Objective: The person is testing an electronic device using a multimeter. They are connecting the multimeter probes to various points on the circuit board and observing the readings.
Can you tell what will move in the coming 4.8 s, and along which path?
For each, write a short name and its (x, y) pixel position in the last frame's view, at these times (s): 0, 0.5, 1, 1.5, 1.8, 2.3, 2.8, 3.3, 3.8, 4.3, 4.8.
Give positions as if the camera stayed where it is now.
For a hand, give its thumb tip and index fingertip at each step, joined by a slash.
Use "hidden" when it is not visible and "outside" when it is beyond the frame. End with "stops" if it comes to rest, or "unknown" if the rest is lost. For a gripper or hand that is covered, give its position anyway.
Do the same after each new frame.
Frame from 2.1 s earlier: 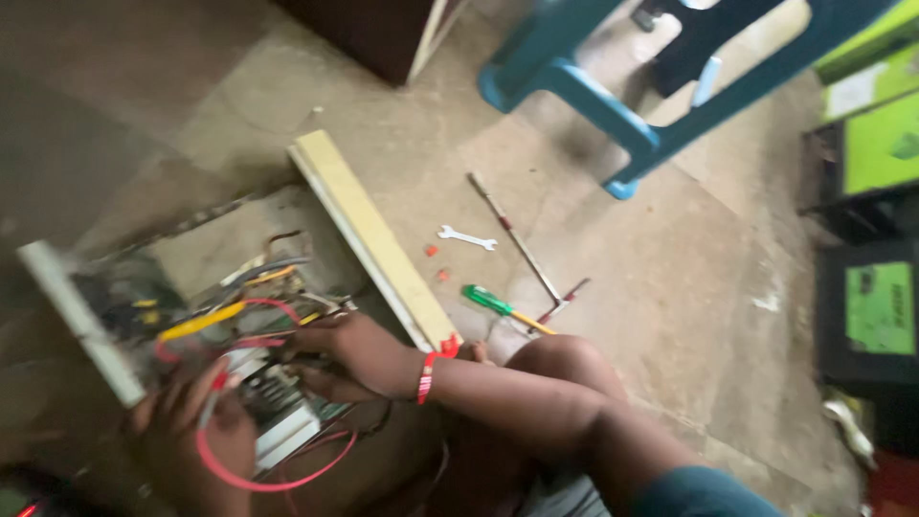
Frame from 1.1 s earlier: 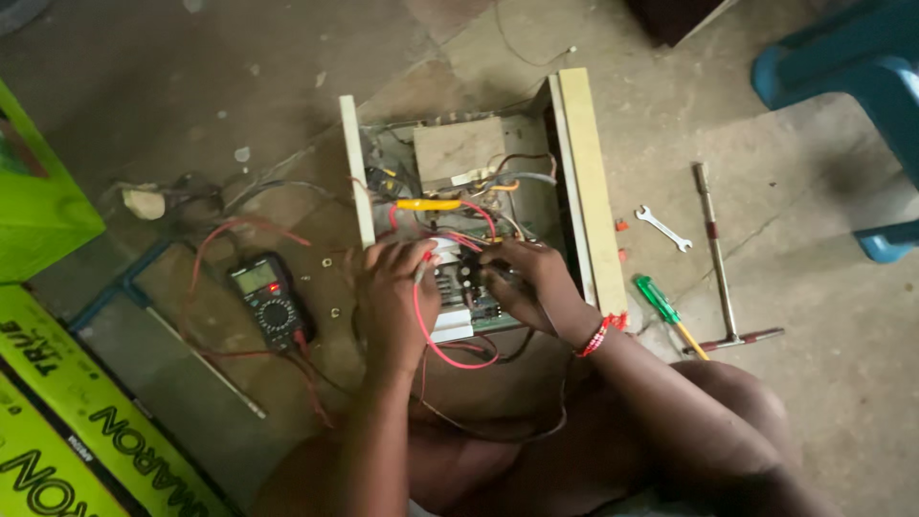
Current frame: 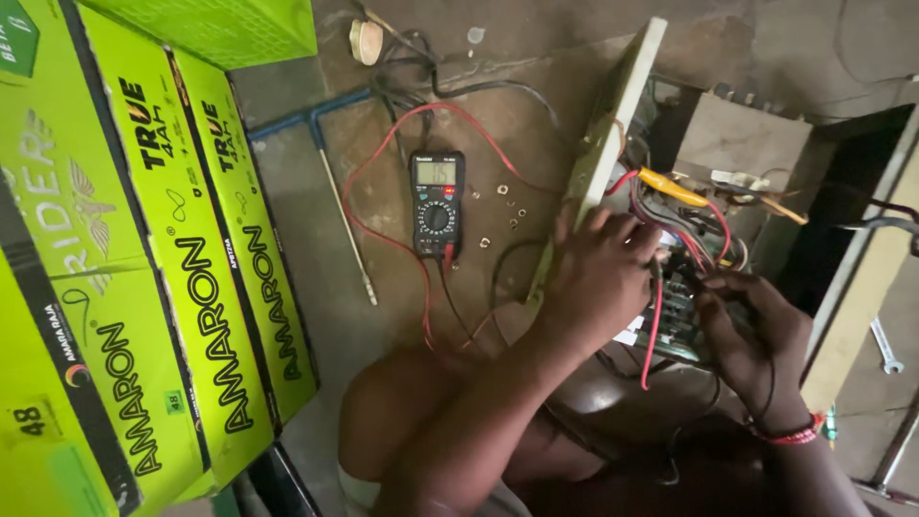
red multimeter probe: (658, 263) (659, 266) (656, 262) (642, 254) (646, 251) (618, 216) (695, 162) (701, 177) (695, 171) stops
black multimeter probe: (725, 294) (726, 296) (724, 319) outside (868, 297) (826, 272) (842, 275) (842, 277) (828, 258) (830, 261) (823, 269)
left hand: (644, 264)/(658, 220) (639, 267)/(656, 231) (650, 272)/(676, 248) (662, 255)/(687, 239) (674, 247)/(692, 231) (665, 211)/(666, 188) (724, 172)/(724, 162) (735, 183)/(736, 174) (722, 175)/(720, 169) (721, 172)/(715, 167) (719, 172)/(714, 162)
right hand: (707, 299)/(715, 282) (712, 300)/(713, 283) (712, 320)/(721, 297) outside (849, 273)/(865, 260) (808, 266)/(829, 256) (819, 273)/(841, 250) (826, 272)/(853, 252) (810, 262)/(825, 239) stops

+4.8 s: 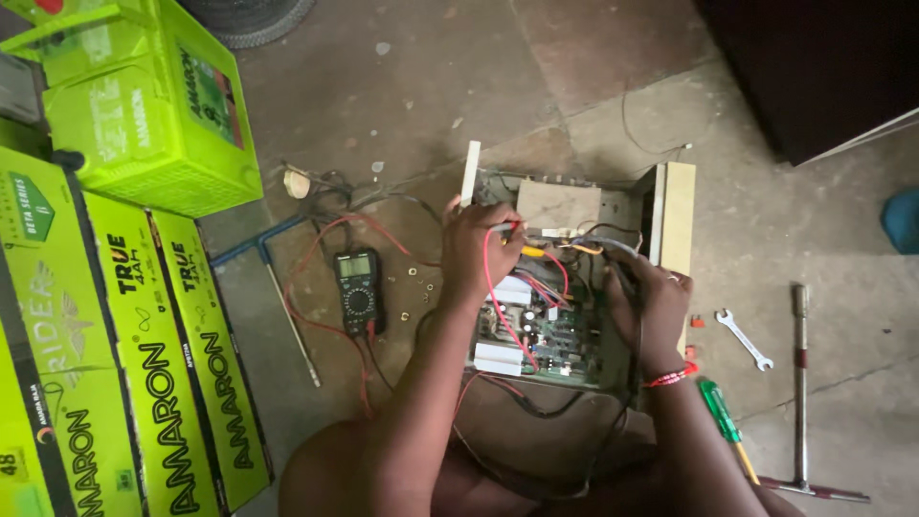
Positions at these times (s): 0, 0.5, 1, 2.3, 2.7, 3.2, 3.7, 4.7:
red multimeter probe: (503, 227) (504, 228) (505, 227) (490, 230) (465, 265) (555, 310) (491, 222) (502, 228)
black multimeter probe: (622, 276) (620, 276) (625, 273) (625, 275) (637, 274) (649, 274) (638, 269) (623, 280)
left hand: (523, 226)/(515, 220) (522, 228)/(515, 220) (523, 227)/(515, 221) (518, 221)/(512, 218) (494, 251)/(492, 243) (577, 299)/(568, 288) (511, 223)/(505, 217) (526, 231)/(513, 225)
right hand: (609, 275)/(612, 254) (607, 277)/(613, 259) (611, 272)/(623, 258) (612, 273)/(623, 270) (619, 263)/(632, 247) (633, 258)/(634, 248) (631, 270)/(628, 248) (609, 273)/(614, 265)

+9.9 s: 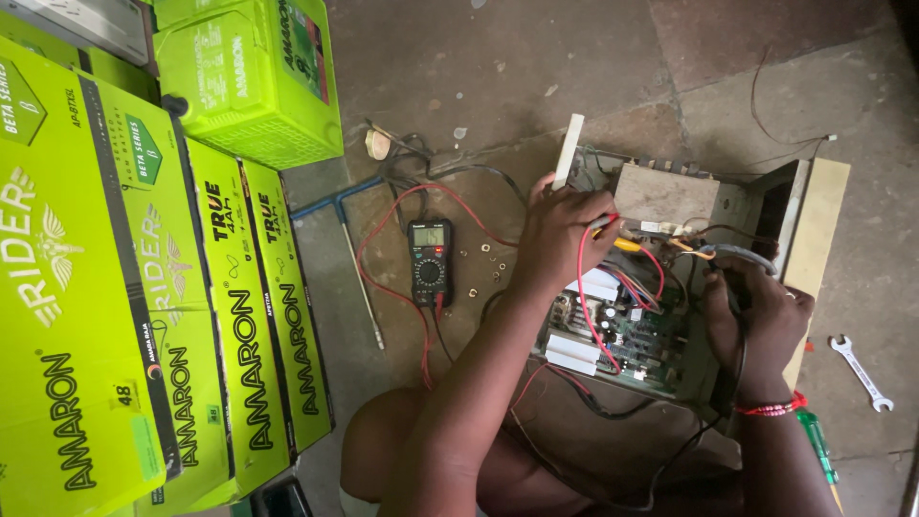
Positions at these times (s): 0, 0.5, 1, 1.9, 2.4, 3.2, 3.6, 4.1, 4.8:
red multimeter probe: (600, 223) (601, 225) (600, 227) (601, 233) (591, 229) (551, 294) (537, 288) (489, 273) (607, 334)
black multimeter probe: (729, 284) (754, 294) (786, 296) (793, 301) (795, 296) (784, 289) (794, 281) (735, 301) (650, 330)
left hand: (620, 219)/(608, 215) (623, 223)/(609, 218) (624, 226)/(614, 218) (629, 226)/(619, 218) (620, 224)/(614, 211) (574, 292)/(567, 281) (559, 285)/(552, 272) (512, 269)/(500, 255) (606, 347)/(616, 298)
right hand: (712, 278)/(721, 270) (734, 278)/(737, 264) (793, 291)/(776, 284) (810, 301)/(790, 290) (810, 295)/(789, 286) (815, 296)/(794, 290) (847, 299)/(826, 293) unknown

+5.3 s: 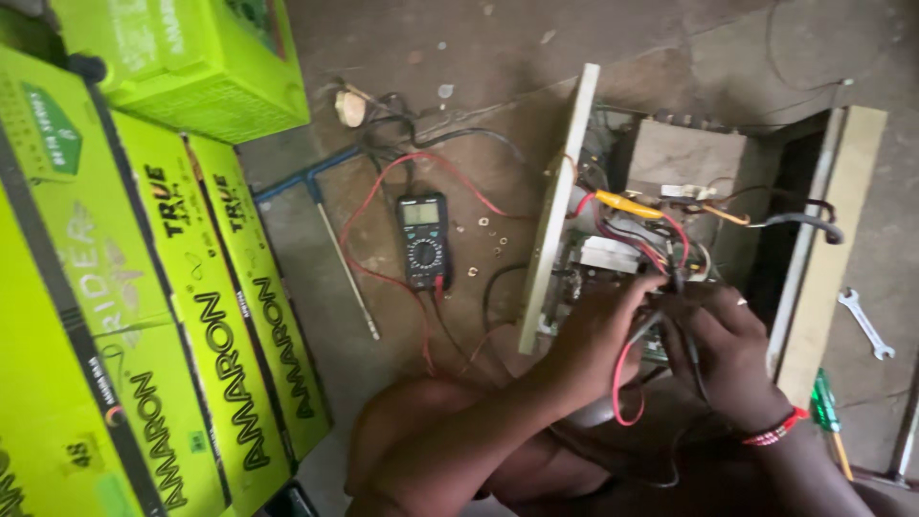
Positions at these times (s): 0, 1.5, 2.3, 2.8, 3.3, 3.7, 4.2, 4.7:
red multimeter probe: (649, 320) (627, 396) (649, 321) (628, 282) (609, 257) (606, 255) (611, 258) (617, 267)
black multimeter probe: (684, 319) (678, 421) (685, 319) (727, 315) (669, 327) (675, 326) stops
left hand: (636, 337)/(661, 279) (621, 284)/(624, 276) (656, 320)/(675, 293) (617, 288)/(626, 274) (603, 260)/(612, 249) (598, 258)/(608, 246) (607, 264)/(617, 246) (615, 273)/(622, 256)
right hand: (668, 319)/(666, 302) (642, 400)/(638, 378) (658, 329)/(665, 307) (694, 309)/(690, 286) (651, 325)/(642, 312) stops

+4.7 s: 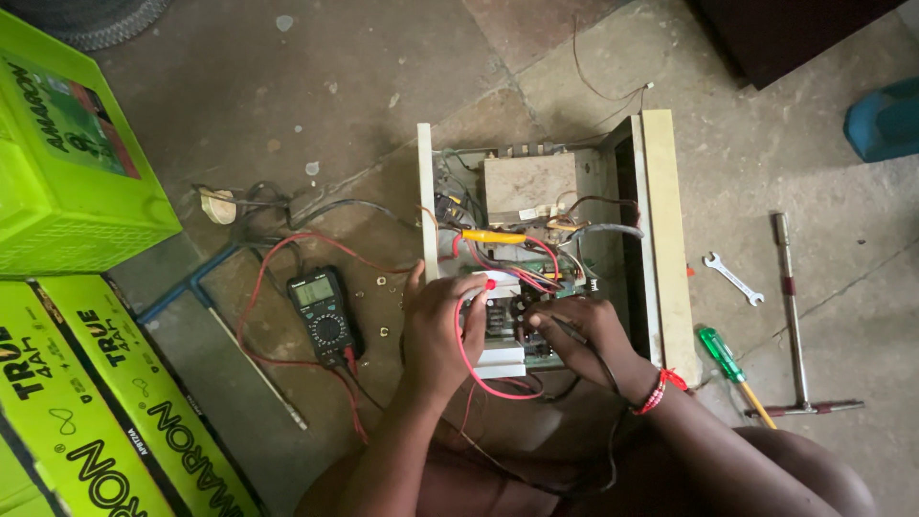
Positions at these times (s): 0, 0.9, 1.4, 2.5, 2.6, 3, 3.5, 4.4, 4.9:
red multimeter probe: (480, 289) (473, 283) (460, 279) (424, 266) (425, 263) (450, 304) (548, 366) (431, 173) (433, 176)
black multimeter probe: (559, 323) (552, 330) hidden hidden hidden (551, 379) (571, 369) (614, 347) (686, 278)
left hand: (482, 294)/(479, 279) (476, 291)/(475, 274) (460, 285)/(463, 274) (422, 275)/(422, 261) (421, 274)/(423, 260) (457, 319)/(451, 300) (546, 369)/(546, 351) (431, 174)/(431, 168) (441, 180)/(440, 166)
right hand: (536, 322)/(531, 318) (536, 339)/(527, 330) (625, 474)/(601, 460) (605, 465)/(587, 459) (606, 472)/(588, 467) (529, 391)/(513, 368) (531, 402)/(509, 384) (643, 366)/(569, 335) (747, 288)/(698, 272)

